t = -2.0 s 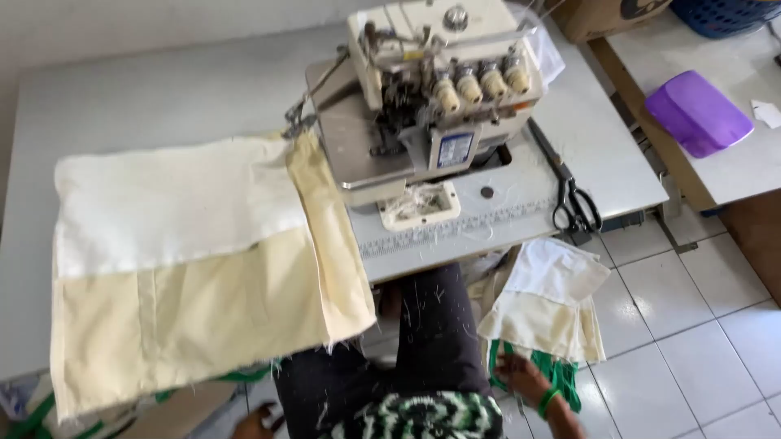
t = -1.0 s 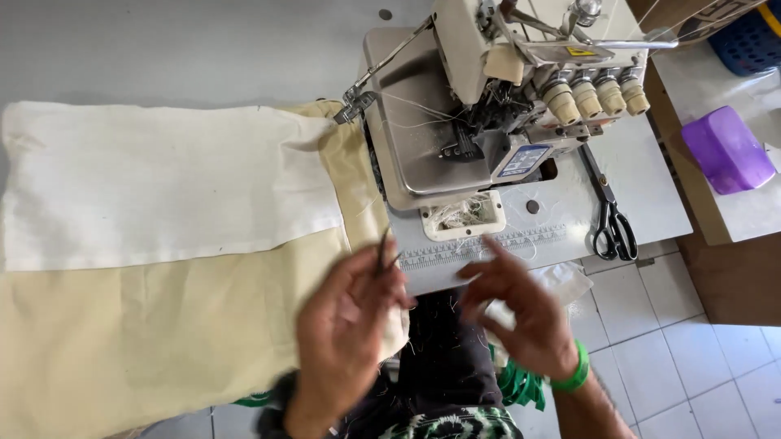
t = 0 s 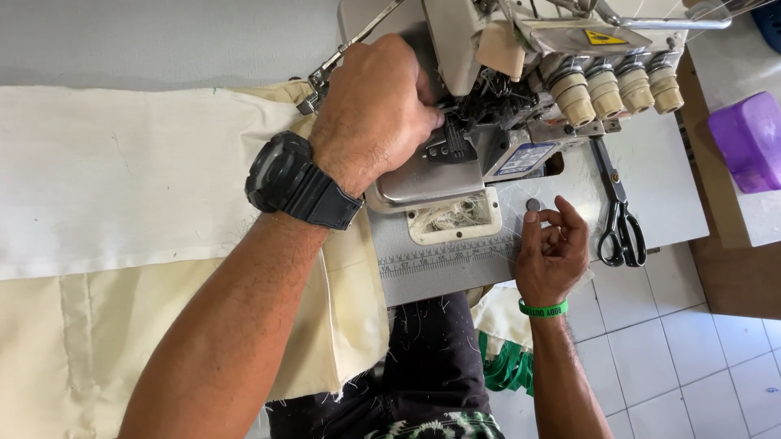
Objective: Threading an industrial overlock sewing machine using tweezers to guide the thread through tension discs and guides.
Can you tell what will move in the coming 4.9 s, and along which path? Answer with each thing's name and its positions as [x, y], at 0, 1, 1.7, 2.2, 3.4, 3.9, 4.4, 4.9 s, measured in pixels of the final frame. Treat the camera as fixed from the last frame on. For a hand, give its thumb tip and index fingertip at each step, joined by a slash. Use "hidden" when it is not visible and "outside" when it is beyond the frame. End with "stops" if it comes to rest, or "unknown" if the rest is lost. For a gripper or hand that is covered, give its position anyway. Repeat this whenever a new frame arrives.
metal tweezers: [441, 109] [427, 113] [441, 150] [470, 214] [525, 270] [518, 243] [495, 168] [506, 140]
white sewing thread: [406, 115] [406, 115] [406, 115] [406, 115] [443, 120] [456, 104] [455, 99] [443, 99]
left hand: [439, 123]/[427, 115] [444, 123]/[418, 139] [419, 163]/[419, 138] [486, 241]/[477, 219] [442, 133]/[439, 128] [446, 129]/[451, 115] [432, 115]/[442, 102] [427, 116]/[434, 103]
right hand: [534, 215]/[558, 202] [529, 213]/[546, 202] [531, 214]/[542, 203] [552, 227]/[563, 215] [510, 272]/[520, 236] [504, 246]/[509, 219] [480, 143]/[501, 123] [498, 150]/[507, 122]

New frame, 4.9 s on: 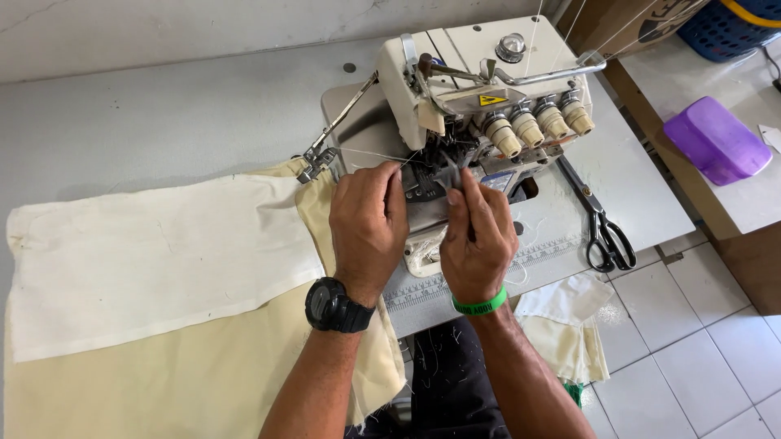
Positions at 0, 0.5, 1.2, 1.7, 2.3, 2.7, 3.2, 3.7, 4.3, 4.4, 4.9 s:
metal tweezers: [463, 183] [427, 185] [419, 192] [420, 189] [444, 170] [453, 162] [446, 159] [454, 183] [487, 206] stops
left hand: [397, 175]/[401, 164] [396, 176]/[398, 167] [393, 174]/[396, 165] [396, 175]/[399, 168] [394, 175]/[396, 168] [394, 175]/[396, 167] [393, 176]/[393, 167] [393, 179]/[396, 170] [394, 178]/[396, 170] [394, 179]/[396, 172] [397, 191]/[388, 153]
right hand: [458, 191]/[461, 169] [428, 195]/[439, 188] [431, 173]/[445, 173] [428, 169]/[444, 166] [443, 170]/[444, 163] [450, 173]/[460, 162] [447, 169]/[455, 159] [457, 193]/[463, 188] [474, 208]/[483, 184] [467, 209]/[491, 170] [473, 204]/[487, 180]

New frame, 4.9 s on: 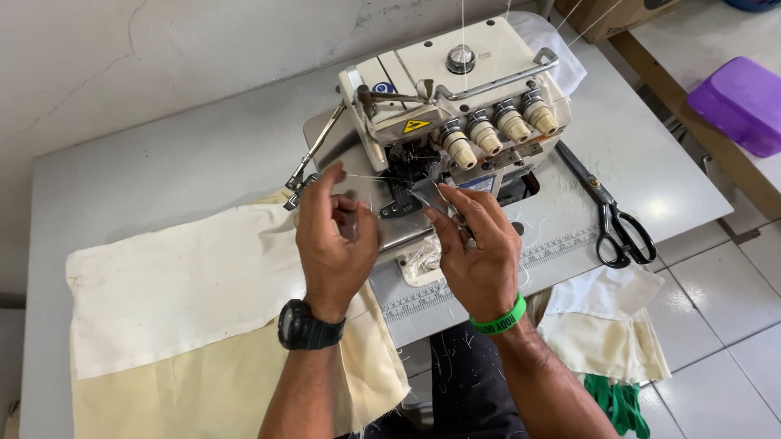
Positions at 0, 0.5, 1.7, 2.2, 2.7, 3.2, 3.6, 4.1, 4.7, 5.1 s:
metal tweezers: [448, 210] [464, 256] [449, 228] [440, 221] [436, 239] [411, 210] [413, 192] stops
white sewing thread: [362, 178] [363, 215] [363, 215] [377, 192] [359, 216] [389, 192] [397, 179] stops
left hand: [360, 204]/[342, 170] [445, 284]/[428, 248] [403, 239]/[396, 227] [371, 193]/[370, 192] [416, 240]/[399, 216] [389, 193]/[382, 186] [390, 181]/[386, 173] [395, 180]/[391, 172] [390, 185]/[390, 175] [390, 190]/[389, 178]
right hand: [431, 209]/[440, 185] [447, 270]/[466, 240] [443, 246]/[452, 216] [444, 236]/[446, 212] [438, 247]/[440, 225] [402, 227]/[414, 208] [415, 203]/[415, 195] [421, 202]/[421, 193] stops

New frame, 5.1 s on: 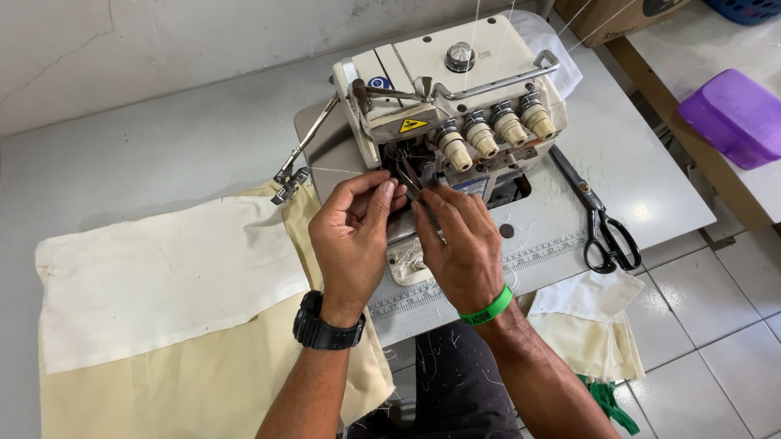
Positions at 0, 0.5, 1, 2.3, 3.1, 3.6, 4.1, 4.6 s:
metal tweezers: [414, 183] [466, 226] [465, 225] [461, 236] [460, 241] [464, 243] [460, 246] [464, 241]
white sewing thread: [397, 177] [390, 170] [393, 161] hidden hidden [396, 171] [394, 167] [407, 168]
left hand: [389, 186]/[388, 173] [385, 178]/[382, 169] [387, 172]/[390, 153] [389, 161]/[390, 152] [390, 161]/[389, 152] [392, 176]/[390, 170] [393, 177]/[394, 171] [418, 187]/[411, 176]
right hand: [416, 204]/[420, 194] [472, 239]/[460, 233] [480, 241]/[464, 233] [473, 254]/[459, 246] [473, 257]/[460, 250] stops

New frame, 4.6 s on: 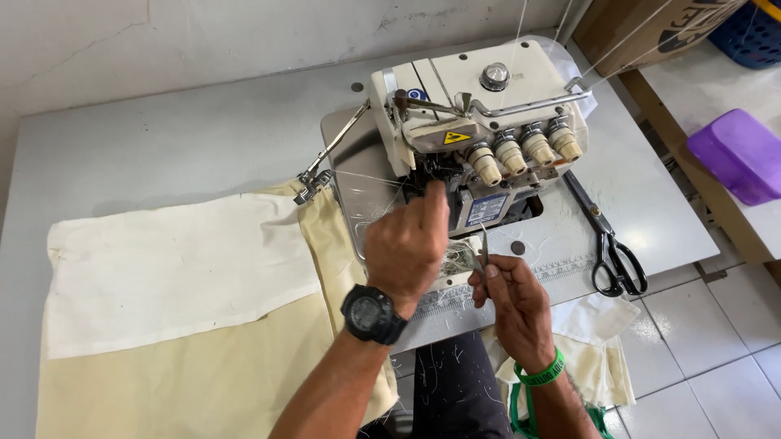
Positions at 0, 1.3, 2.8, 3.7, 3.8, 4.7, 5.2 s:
metal tweezers: [482, 254] [487, 268] [465, 281] [494, 292] [495, 292] [487, 290] [488, 293]
white sewing thread: [437, 178] [411, 180] hidden hidden hidden [423, 175] [423, 169]
left hand: [445, 197]/[438, 186] [397, 196]/[407, 191] [384, 172]/[382, 158] [419, 175]/[420, 171] [411, 194]/[409, 190] [431, 183]/[409, 176] [421, 185]/[413, 171]
right hand: [490, 273]/[479, 264] [463, 274]/[473, 258] [445, 284]/[452, 274] [474, 297]/[476, 287] [475, 298]/[476, 289] [467, 296]/[468, 291] [467, 297]/[467, 295]

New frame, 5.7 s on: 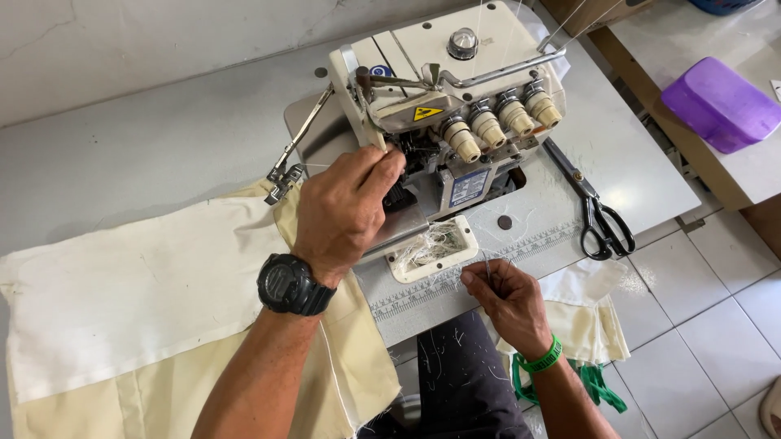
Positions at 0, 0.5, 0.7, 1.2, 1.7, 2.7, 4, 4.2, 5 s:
metal tweezers: [488, 273] [488, 270] [487, 271] [487, 271] [486, 273] [428, 190] [411, 180] stops
white sewing thread: [404, 151] [403, 168] [397, 165] [400, 179] [406, 177] [397, 175] [402, 172] stops
left hand: [390, 166]/[402, 160] [399, 184]/[401, 186] [388, 178]/[386, 174] [399, 198]/[389, 183] [409, 207]/[408, 195] [412, 200]/[416, 187] stops
right hand: [465, 278]/[465, 274] [467, 277]/[466, 275] [464, 277]/[465, 274] [465, 276]/[464, 274] [463, 275]/[463, 272] [426, 189]/[423, 173] [425, 191]/[413, 182] [428, 191]/[416, 182] [414, 196]/[412, 192]

